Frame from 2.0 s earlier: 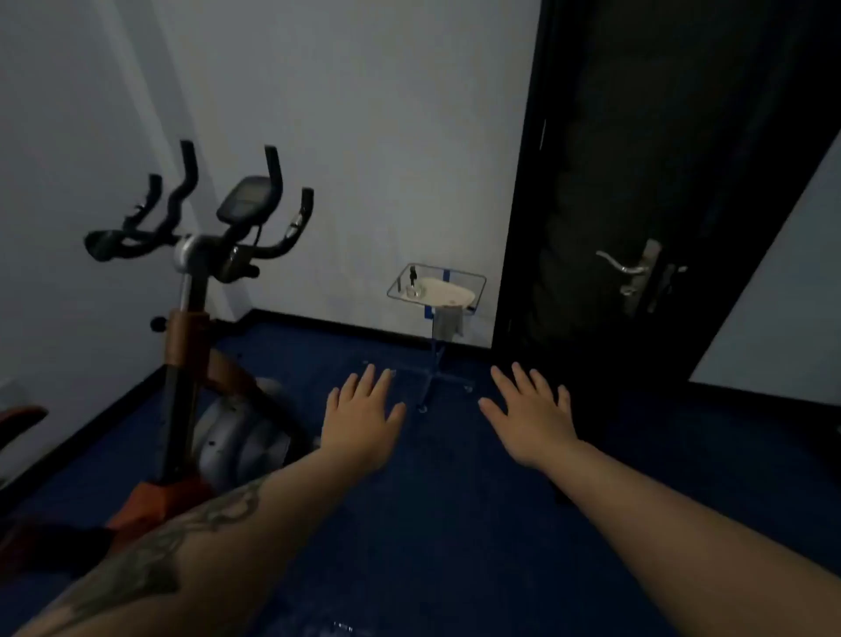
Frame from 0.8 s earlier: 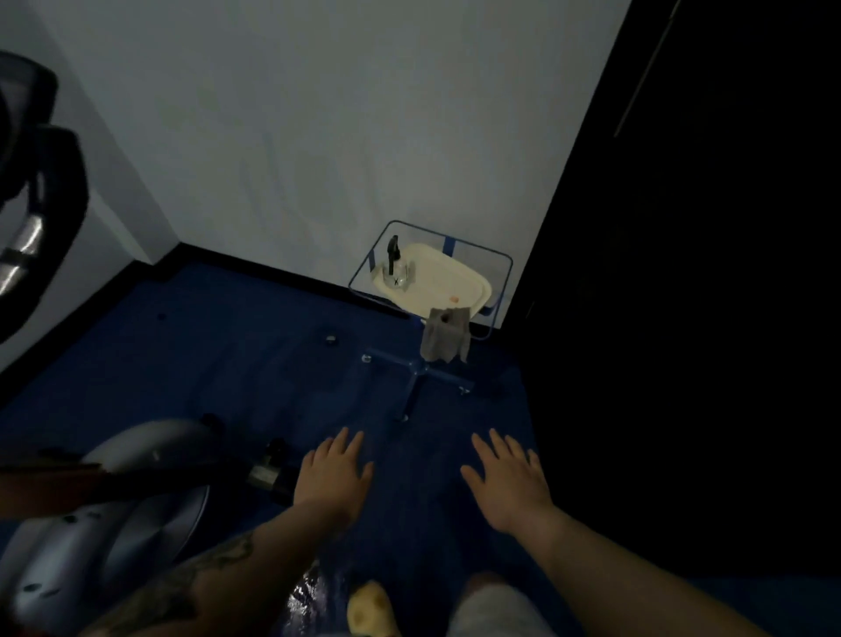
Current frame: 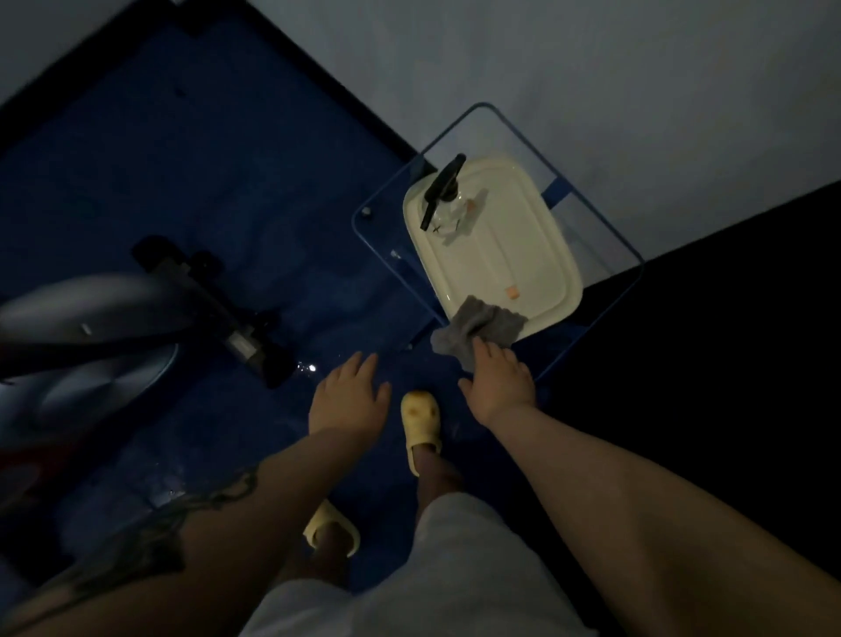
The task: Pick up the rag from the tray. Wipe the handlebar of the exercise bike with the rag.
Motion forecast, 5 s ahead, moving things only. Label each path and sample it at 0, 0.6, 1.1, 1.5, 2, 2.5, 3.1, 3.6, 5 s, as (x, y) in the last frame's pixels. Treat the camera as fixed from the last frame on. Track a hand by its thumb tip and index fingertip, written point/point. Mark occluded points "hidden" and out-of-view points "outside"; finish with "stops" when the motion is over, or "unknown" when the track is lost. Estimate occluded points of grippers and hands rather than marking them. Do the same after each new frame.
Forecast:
gray rag: (476, 328) (426, 333) (152, 490) outside outside outside outside outside outside
left hand: (386, 377)/(370, 346) (330, 420)/(311, 398) outside outside outside outside outside outside outside
right hand: (460, 374)/(478, 337) (430, 348)/(436, 349) (98, 564)/(117, 556) outside outside outside outside outside outside

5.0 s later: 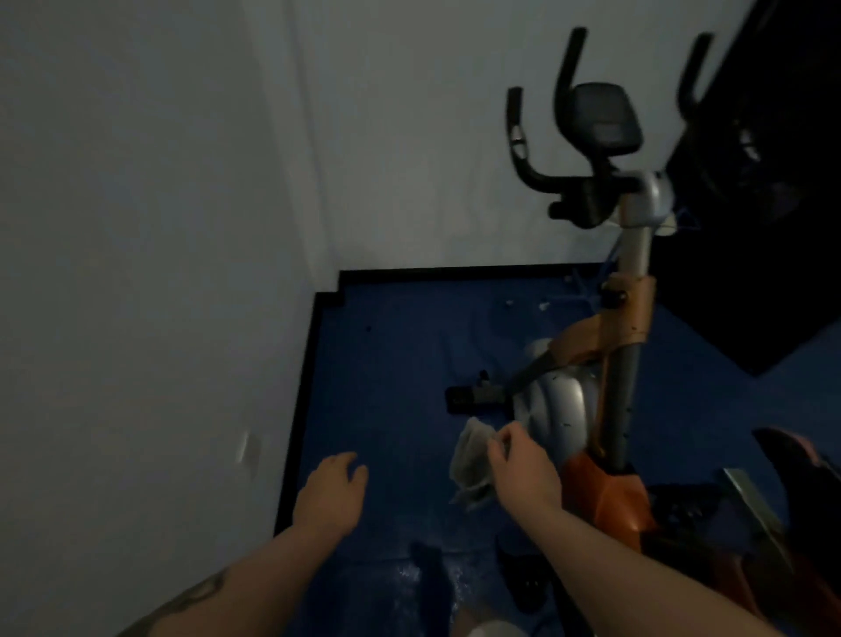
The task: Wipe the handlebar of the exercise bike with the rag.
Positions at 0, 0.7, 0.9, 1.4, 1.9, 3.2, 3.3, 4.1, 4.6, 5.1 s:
gray rag: (472, 461) (613, 201) (609, 141) (570, 170) (570, 179) (585, 164) (598, 177) (598, 184) (576, 183) (594, 180)
left hand: (361, 465)/(350, 452) (536, 192)/(535, 179) (543, 166)/(546, 155) (562, 181)/(572, 174) (557, 183)/(575, 175) (573, 172)/(587, 175) (573, 174)/(589, 176) (559, 178)/(578, 176) (553, 175)/(572, 179) (555, 177)/(572, 180)
right hand: (492, 437)/(497, 449) (632, 188)/(628, 198) (602, 147)/(603, 151) (572, 191)/(567, 176) (567, 183)/(558, 177) (593, 176)/(588, 162) (595, 197)/(591, 177) (603, 176)/(602, 170) (576, 194)/(569, 184) (599, 159)/(593, 164)

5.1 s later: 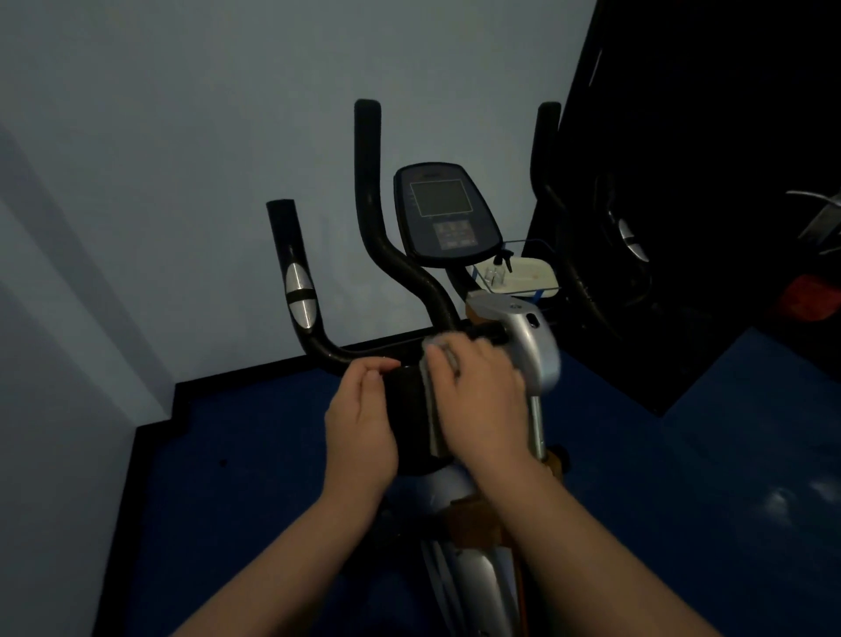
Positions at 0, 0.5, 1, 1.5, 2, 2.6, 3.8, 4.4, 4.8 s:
gray rag: (435, 374) (441, 411) (454, 404) (463, 356) (446, 317) (463, 340) (392, 265) (363, 216) (377, 178)
left hand: (368, 369)/(400, 368) (371, 371)/(403, 369) (379, 370)/(409, 369) (435, 351)/(419, 322) (417, 320)/(416, 336) (408, 320)/(411, 322) (303, 185)/(309, 219) (304, 190)/(308, 219) (306, 192)/(306, 220)
right hand: (435, 342)/(430, 339) (443, 387)/(451, 381) (465, 367)/(466, 374) (453, 373)/(451, 353) (430, 302)/(437, 298) (437, 356)/(434, 346) (390, 272)/(388, 261) (353, 190)/(361, 187) (371, 151)/(379, 149)

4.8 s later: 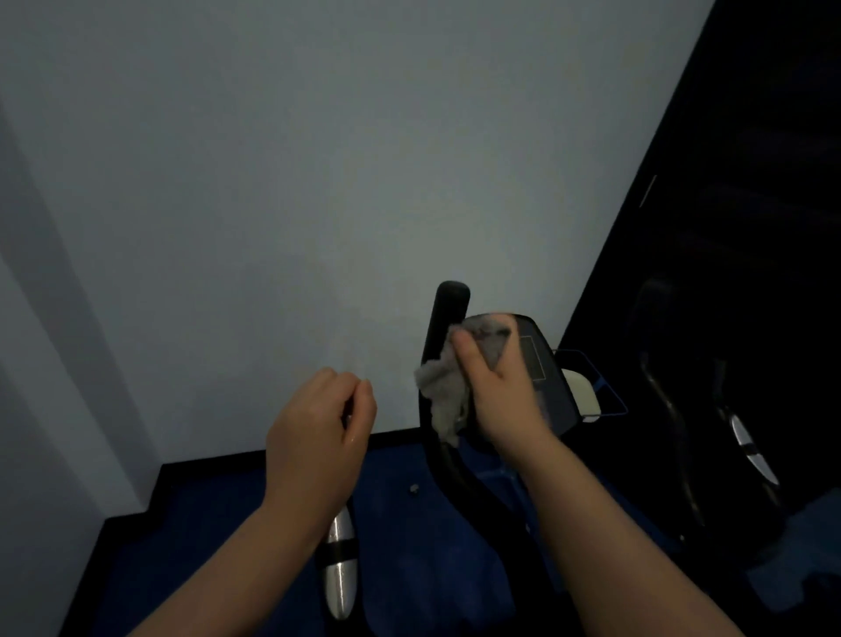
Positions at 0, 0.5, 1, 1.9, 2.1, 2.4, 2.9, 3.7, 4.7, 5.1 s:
gray rag: (453, 374) (449, 432) (447, 353) (428, 347) (434, 372) (425, 371) (423, 370) (477, 456) (548, 546) (593, 596)
left hand: (360, 385)/(355, 422) (358, 383)/(356, 421) (360, 387)/(355, 424) (358, 384)/(353, 421) (357, 385)/(353, 421) (358, 386)/(354, 422) (357, 386)/(351, 422) (356, 383)/(352, 424) (509, 575)/(520, 511) (541, 610)/(522, 507)
right hand: (449, 340)/(459, 338) (434, 398)/(449, 393) (434, 337)/(439, 330) (412, 341)/(424, 315) (431, 375)/(425, 353) (412, 381)/(413, 368) (418, 349)/(419, 339) (466, 414)/(465, 438) (536, 502)/(533, 513) (577, 568)/(581, 535)

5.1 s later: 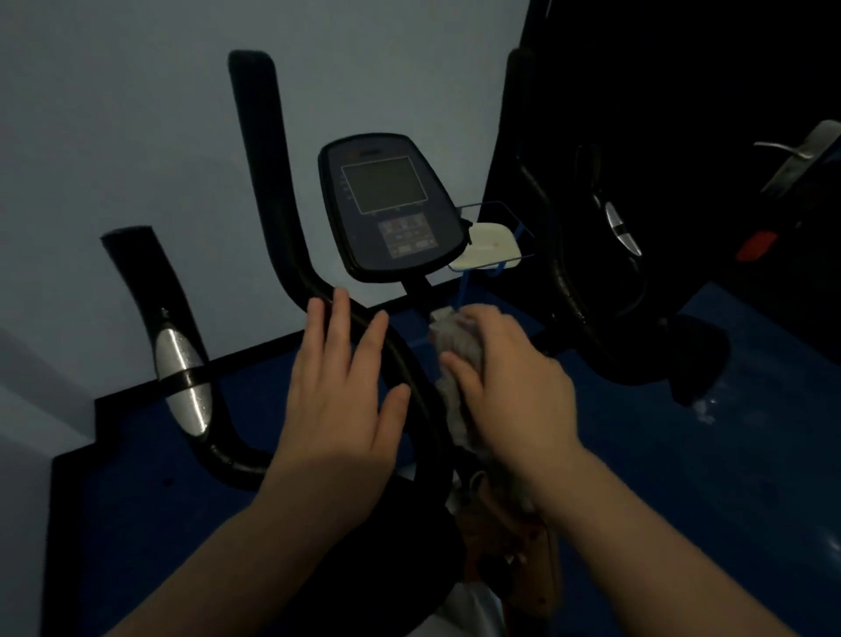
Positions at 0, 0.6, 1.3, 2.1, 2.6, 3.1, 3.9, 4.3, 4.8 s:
gray rag: (457, 365) (459, 387) (273, 447) (286, 459) (255, 463) (196, 404) (179, 265) (103, 199) (106, 231)
left hand: (401, 381)/(381, 303) (376, 368)/(377, 303) (180, 378)/(211, 348) (179, 383)/(211, 350) (173, 376)/(214, 345) (151, 318)/(110, 223) (82, 287)/(110, 213) (23, 235)/(77, 210) (6, 258)/(48, 248)
right hand: (440, 345)/(447, 319) (456, 351)/(443, 350) (280, 458)/(243, 426) (283, 472)/(277, 402) (232, 468)/(264, 419) (165, 404)/(189, 392) (150, 296)/(174, 285) (118, 212)/(106, 198) (77, 248)/(123, 218)

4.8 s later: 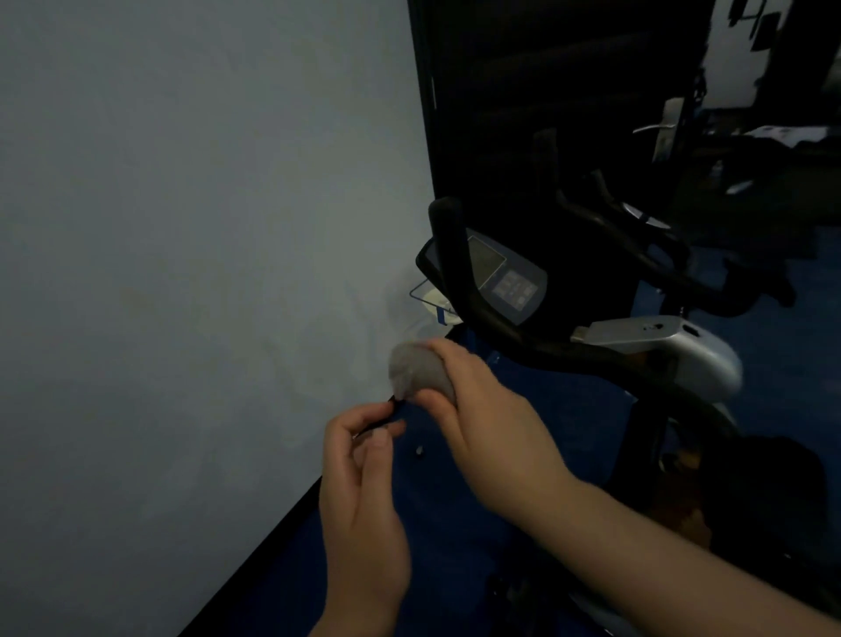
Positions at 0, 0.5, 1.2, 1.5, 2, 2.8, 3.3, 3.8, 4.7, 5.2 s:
gray rag: (417, 372) (492, 436) (611, 439) (627, 452) (614, 412) (555, 457) (557, 476) (489, 429) (549, 453) (546, 455)
left hand: (376, 427)/(396, 404) (433, 406)/(445, 376) (516, 402)/(486, 437) (516, 404)/(488, 435) (518, 404)/(491, 437) (511, 400)/(489, 428) (498, 400)/(501, 398) (419, 404)/(423, 348) (508, 415)/(522, 384) (521, 415)/(498, 431)
right hand: (414, 392)/(411, 358) (502, 458)/(488, 407) (608, 447)/(672, 413) (606, 458)/(683, 440) (615, 416)/(684, 391) (576, 459)/(548, 425) (559, 485)/(535, 427) (485, 444)/(470, 385) (567, 450)/(553, 457) (555, 459)/(545, 443)

